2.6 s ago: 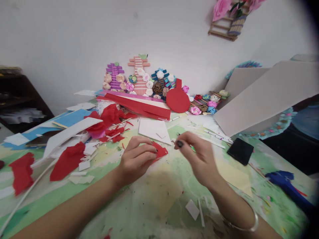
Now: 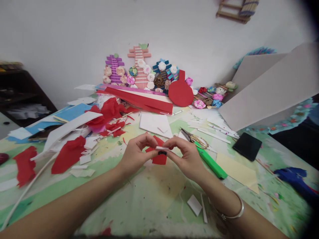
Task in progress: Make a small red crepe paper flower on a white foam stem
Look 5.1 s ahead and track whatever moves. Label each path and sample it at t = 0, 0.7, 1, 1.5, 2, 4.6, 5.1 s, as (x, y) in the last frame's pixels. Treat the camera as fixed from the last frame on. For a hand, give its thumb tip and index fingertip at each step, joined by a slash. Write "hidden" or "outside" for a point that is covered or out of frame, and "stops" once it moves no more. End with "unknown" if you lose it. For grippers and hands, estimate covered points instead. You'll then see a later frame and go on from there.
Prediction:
small red crepe paper piece on white foam: (160, 155) (158, 156) (159, 157) (161, 156) (164, 146) (166, 147) (167, 146)
blue hot glue gun: (296, 182) (296, 182) (296, 182) (296, 182) (296, 182) hidden (206, 181)
left hand: (162, 150)/(157, 147) (163, 150)/(161, 151) (163, 152)/(161, 151) (163, 156)/(162, 152) (164, 154)/(161, 144) (165, 157)/(166, 150) (164, 158)/(166, 148)

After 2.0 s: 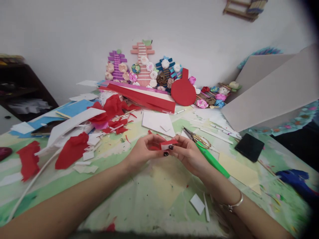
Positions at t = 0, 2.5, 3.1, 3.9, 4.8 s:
blue hot glue gun: (297, 184) hidden (209, 182) (204, 179) (215, 184)
left hand: (169, 153)/(165, 143) (169, 156)/(170, 149) stops

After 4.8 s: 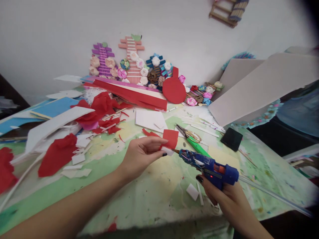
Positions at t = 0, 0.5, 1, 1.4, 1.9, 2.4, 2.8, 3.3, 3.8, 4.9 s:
small red crepe paper piece on white foam: (170, 141) (168, 138) (166, 139) (165, 136) (161, 137) (160, 144) (159, 145) (160, 146) (160, 145) (162, 146)
blue hot glue gun: (212, 171) (229, 171) (271, 165) (257, 161) stops
left hand: (167, 153)/(168, 143) (166, 150)/(165, 139) (166, 148)/(160, 134) (164, 146)/(159, 137) (163, 143)/(159, 143) (162, 145)/(158, 143) (160, 144)/(160, 133) (162, 145)/(166, 139) (160, 144)/(163, 128) (159, 144)/(161, 138)
right hand: (200, 178)/(197, 177) (216, 173)/(220, 171) (262, 169)/(275, 178) (236, 149)/(238, 137) (167, 135)/(164, 136) (166, 146)/(162, 149) (164, 147)/(159, 150) (165, 148)/(162, 151) (166, 147)/(161, 150) (167, 143)/(170, 145)

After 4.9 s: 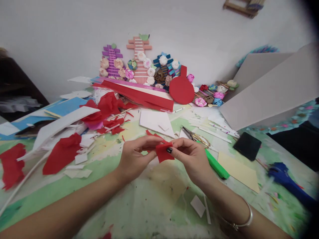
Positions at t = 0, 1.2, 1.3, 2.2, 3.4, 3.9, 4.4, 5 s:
left hand: (161, 149)/(164, 142) (163, 150)/(166, 147) (165, 149)/(166, 149) (165, 148)/(164, 149) (166, 151)/(167, 154) (166, 157)/(162, 156) (166, 149)/(163, 148) (167, 150)/(163, 149)
right hand: (169, 148)/(173, 151) (170, 149)/(178, 153) (169, 151)/(177, 153) (165, 153)/(168, 152) (169, 150)/(168, 151) (171, 151)/(171, 156) (173, 143)/(167, 145) (167, 147)/(164, 152)

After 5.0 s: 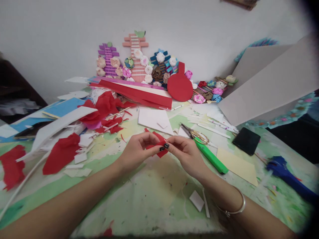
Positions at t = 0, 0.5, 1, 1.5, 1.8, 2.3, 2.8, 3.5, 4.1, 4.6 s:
small red crepe paper piece on white foam: (162, 149) (159, 147) (158, 149) (164, 150) (164, 150) (165, 152) (162, 150) (164, 151) (171, 154) (165, 156)
left hand: (165, 147)/(160, 146) (164, 148)/(160, 147) (165, 152)/(161, 150) (166, 148)/(164, 150) (164, 146)/(164, 148) (163, 151)/(164, 148) (164, 150)/(164, 144) (165, 165)/(166, 143) (159, 165)/(167, 155) (155, 160)/(169, 156)
right hand: (165, 144)/(162, 149) (165, 145)/(163, 146) (165, 147)/(164, 147) (169, 146)/(166, 148) (170, 145)/(168, 147) (171, 146)/(167, 148) (170, 145)/(166, 149) (164, 145)/(165, 143) (182, 151)/(178, 151) (178, 157)/(169, 151)

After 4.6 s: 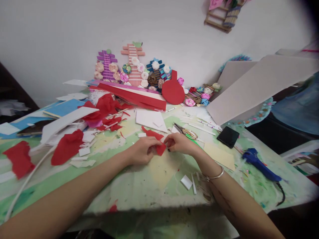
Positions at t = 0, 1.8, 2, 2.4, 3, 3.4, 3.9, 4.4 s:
small red crepe paper piece on white foam: (160, 149) (153, 149) (153, 150) (157, 152) stops
blue hot glue gun: (258, 163) (255, 159) (254, 159) (276, 153) (182, 155) (182, 156) (182, 156) (184, 154)
left hand: (152, 152)/(164, 148) (153, 156)/(157, 151) (156, 153)/(157, 151) (156, 156)/(160, 155) stops
right hand: (172, 150)/(164, 145) (256, 168)/(260, 170) (255, 166)/(260, 169) (258, 157)/(260, 157) (180, 162)/(183, 170) (179, 163)/(183, 173) (179, 164)/(190, 178) (180, 160)/(192, 175)

